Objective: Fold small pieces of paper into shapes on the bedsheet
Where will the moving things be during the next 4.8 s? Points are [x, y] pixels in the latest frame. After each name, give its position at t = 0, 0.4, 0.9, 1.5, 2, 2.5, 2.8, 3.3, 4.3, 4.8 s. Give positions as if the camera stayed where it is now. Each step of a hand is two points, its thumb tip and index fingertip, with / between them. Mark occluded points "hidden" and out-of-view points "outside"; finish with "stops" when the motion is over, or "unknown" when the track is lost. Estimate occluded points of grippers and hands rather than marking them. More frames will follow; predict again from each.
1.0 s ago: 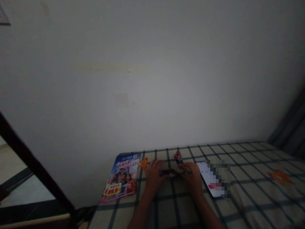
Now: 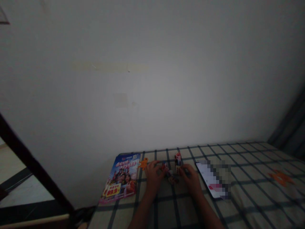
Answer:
left hand: [166, 169]/[164, 169] [165, 168]/[163, 169] [165, 167]/[163, 168] [165, 167]/[162, 168] [165, 168]/[163, 169] [166, 169]/[163, 169] [166, 169]/[164, 169] [165, 169]/[163, 170] [167, 172]/[166, 166] [171, 177]/[169, 172]
right hand: [181, 169]/[181, 170] [179, 170]/[178, 170] [178, 172]/[177, 171] [178, 172]/[177, 171] [177, 173]/[177, 174] [179, 170]/[177, 167] [178, 171]/[177, 169] [177, 172]/[176, 171] [179, 170]/[178, 170] [176, 173]/[176, 173]

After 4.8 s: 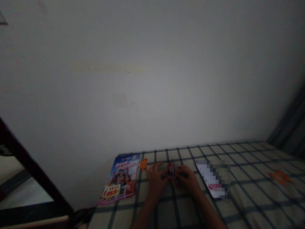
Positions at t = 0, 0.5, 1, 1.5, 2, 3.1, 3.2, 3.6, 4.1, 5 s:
small folded colorful paper shape: [172, 173] [173, 176] [172, 167] [174, 171] [174, 170] [188, 156] stops
colorful flyer sheet with white printed back: [121, 178] [121, 178] [121, 178] [121, 178] [121, 178] [121, 178] [121, 178] [121, 178] [121, 178] [143, 168]
left hand: [170, 177]/[169, 172] [171, 177]/[169, 175] [168, 173]/[166, 163] [167, 173]/[167, 169] [165, 172]/[165, 169] [164, 173]/[165, 169] [164, 173]/[165, 169] [161, 173]/[162, 169] [154, 169]/[150, 165] [160, 171]/[158, 164]
right hand: [176, 174]/[176, 173] [175, 176]/[176, 177] [180, 170]/[176, 168] [177, 173]/[176, 166] [180, 171]/[179, 168] [188, 160]/[191, 161] [188, 159]/[191, 160] [179, 171]/[173, 166] [176, 174]/[171, 171] [176, 174]/[171, 171]

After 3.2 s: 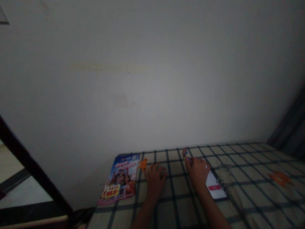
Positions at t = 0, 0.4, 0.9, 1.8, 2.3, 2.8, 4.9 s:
colorful flyer sheet with white printed back: [121, 178] [121, 178] [121, 178] [142, 168] [154, 167] [163, 175] [170, 167]
left hand: [164, 173]/[165, 169] [161, 173]/[162, 170] [153, 170]/[150, 165] [160, 172]/[158, 164] [162, 173]/[161, 167] [168, 178]/[168, 170] [166, 174]/[163, 160]
right hand: [188, 160]/[191, 160] [179, 172]/[173, 167] [175, 174]/[170, 171] stops

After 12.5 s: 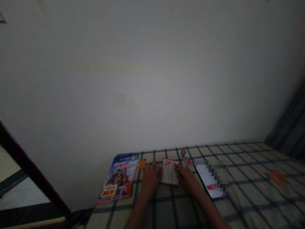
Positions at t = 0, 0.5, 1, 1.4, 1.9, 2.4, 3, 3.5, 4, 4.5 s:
left hand: [161, 173]/[161, 169] [161, 173]/[161, 170] [160, 173]/[161, 170] [162, 176]/[163, 169] [165, 179]/[167, 171] stops
right hand: [180, 177]/[173, 169] [182, 187]/[174, 169] [182, 187]/[176, 174] [181, 182]/[176, 175] [181, 180]/[177, 175] [181, 176]/[176, 171] [179, 171]/[175, 164] [180, 170]/[176, 163] [178, 169]/[175, 168] [179, 174]/[174, 169]

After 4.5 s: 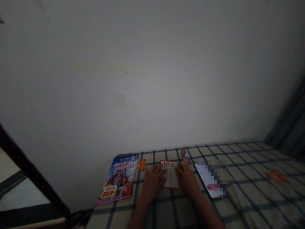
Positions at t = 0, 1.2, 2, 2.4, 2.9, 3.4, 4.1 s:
left hand: [165, 179]/[167, 170] [165, 178]/[165, 170] [169, 185]/[168, 171] stops
right hand: [179, 174]/[174, 170] [180, 186]/[178, 177] [179, 179]/[176, 179] [178, 175]/[176, 176] [176, 166]/[175, 168] [175, 161]/[174, 162] [175, 163]/[174, 164]

